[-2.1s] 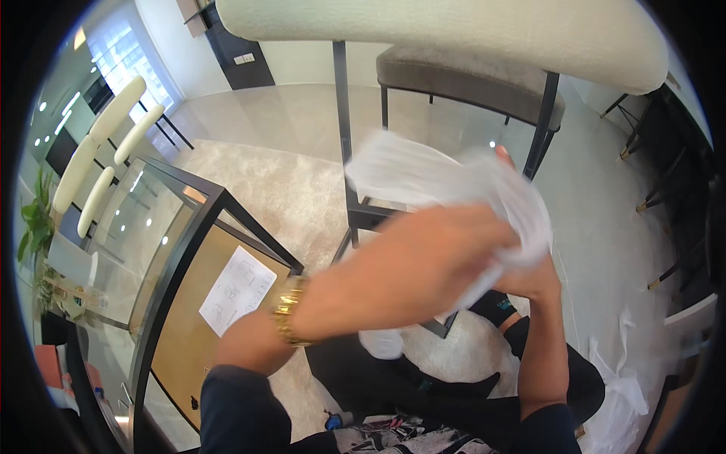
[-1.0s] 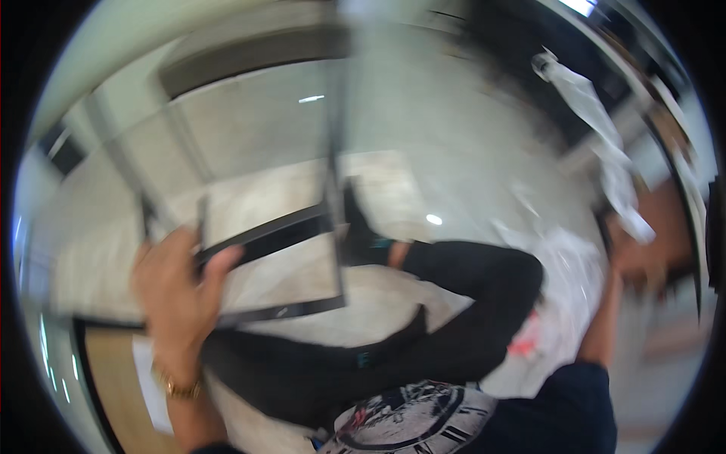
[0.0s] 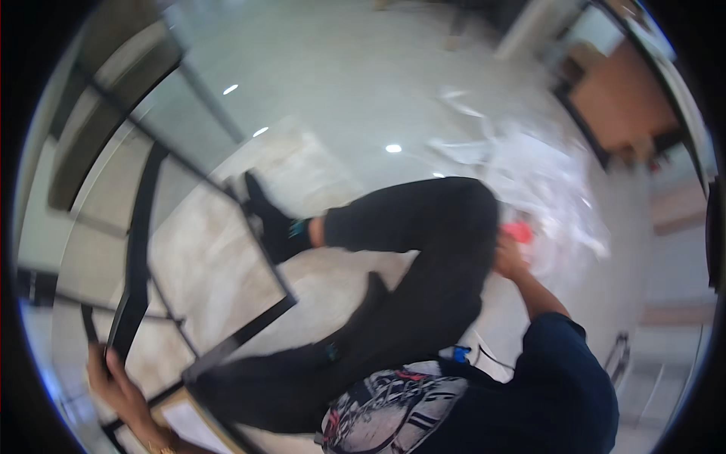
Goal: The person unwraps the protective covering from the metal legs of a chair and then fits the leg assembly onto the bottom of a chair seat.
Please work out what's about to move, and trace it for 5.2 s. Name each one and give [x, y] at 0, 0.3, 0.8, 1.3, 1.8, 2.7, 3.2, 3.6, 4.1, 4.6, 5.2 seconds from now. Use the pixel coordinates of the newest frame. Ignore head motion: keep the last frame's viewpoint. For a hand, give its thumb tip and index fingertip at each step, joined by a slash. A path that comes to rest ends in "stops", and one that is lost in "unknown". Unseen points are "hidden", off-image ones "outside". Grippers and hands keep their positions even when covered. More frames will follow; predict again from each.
black chair back frame with cream padded backrest: [127, 318] [139, 345] [151, 344] [188, 321] [156, 210] [116, 192] [115, 176] [108, 166] stops
black metal U-shaped leg assembly: [233, 343] [233, 343] [233, 343] [233, 343] [233, 343] [233, 343] [233, 343] [209, 332] [126, 312] [93, 302] [116, 305]
left hand: [107, 349]/[107, 350] [124, 352]/[117, 360] [115, 362]/[113, 359] [123, 369]/[106, 338] [88, 260]/[88, 241] [70, 231]/[71, 232] [64, 243]/[74, 232] [178, 384]/[164, 379] [163, 409]/[144, 399] [128, 403]/[105, 382] unknown
right hand: [488, 256]/[485, 239] [538, 218]/[541, 205] [320, 113]/[307, 78] [129, 107]/[155, 120] [151, 50]/[169, 59] [192, 141]/[206, 137] [269, 337]/[247, 311] [256, 321]/[263, 314] [207, 316]/[212, 311] [169, 281]/[166, 264] [190, 205]/[202, 204]

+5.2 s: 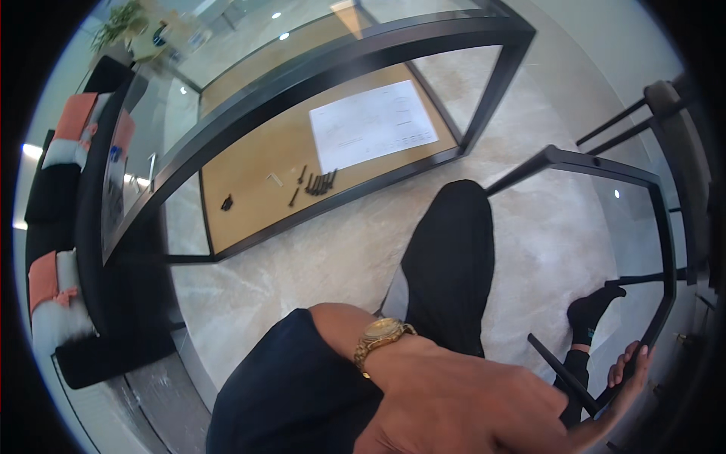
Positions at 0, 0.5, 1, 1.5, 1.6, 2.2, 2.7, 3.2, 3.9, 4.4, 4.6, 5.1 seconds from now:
black chair back frame with cream padded backrest: [669, 131] [669, 131] [669, 131] [669, 131] [669, 131] [669, 131] [669, 131] [669, 131] [689, 231] [665, 272] [655, 290] [651, 308]
black metal U-shaped leg assembly: [607, 168] [633, 180] [667, 232] [664, 231] [668, 228] [664, 231] [668, 249] [663, 248] [662, 296] [628, 322] [625, 321] [626, 304]
left hand: outside [343, 298]/[340, 275] [326, 315]/[326, 288] [322, 301]/[326, 288] [321, 293]/[325, 285] [318, 285]/[319, 275] [509, 285]/[521, 269] [655, 170]/[659, 189] [663, 185]/[658, 236] [640, 223]/[632, 262] [637, 225]/[629, 259] [634, 223]/[632, 218]
right hand: [647, 345]/[640, 340] [642, 351]/[662, 332] [643, 332]/[665, 319] [640, 329]/[659, 318] [643, 321]/[661, 310] [638, 313]/[655, 304] [628, 333]/[645, 324] [639, 340]/[648, 335] [664, 242]/[669, 251] [640, 273]/[645, 275] [631, 279]/[640, 278] [628, 288]/[636, 278]

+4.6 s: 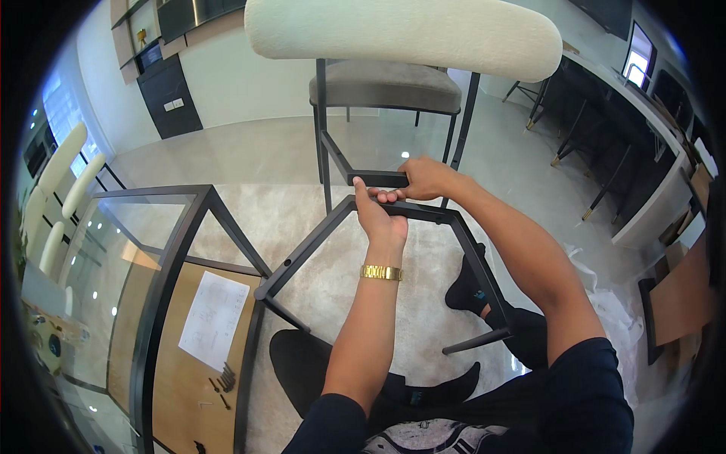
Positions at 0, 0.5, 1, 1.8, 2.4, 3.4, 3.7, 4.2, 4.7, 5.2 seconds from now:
black chair back frame with cream padded backrest: [388, 179] [391, 187] [396, 189] [395, 196] [385, 194] [386, 192] [388, 188] [392, 191] [397, 197] [396, 196]
black metal U-shaped leg assembly: [408, 210] [400, 205] [396, 202] [395, 207] [386, 205] [387, 203] [387, 203] [392, 204] [398, 208] [397, 209]
left hand: [352, 179]/[372, 194] [351, 181]/[358, 176] [351, 172]/[359, 173] [346, 174]/[360, 180] [322, 211]/[318, 195] [317, 209]/[320, 203] [314, 207]/[320, 203] [359, 183]/[367, 181] [358, 173]/[365, 189] [362, 176]/[364, 188]
right hand: [398, 192]/[407, 181] [387, 202]/[399, 187] [413, 221]/[427, 196] [415, 221]/[433, 210] [413, 220]/[430, 210] [427, 220]/[434, 207] [436, 219]/[434, 209] [431, 220]/[434, 211] [427, 224]/[431, 212] [468, 172]/[462, 158]

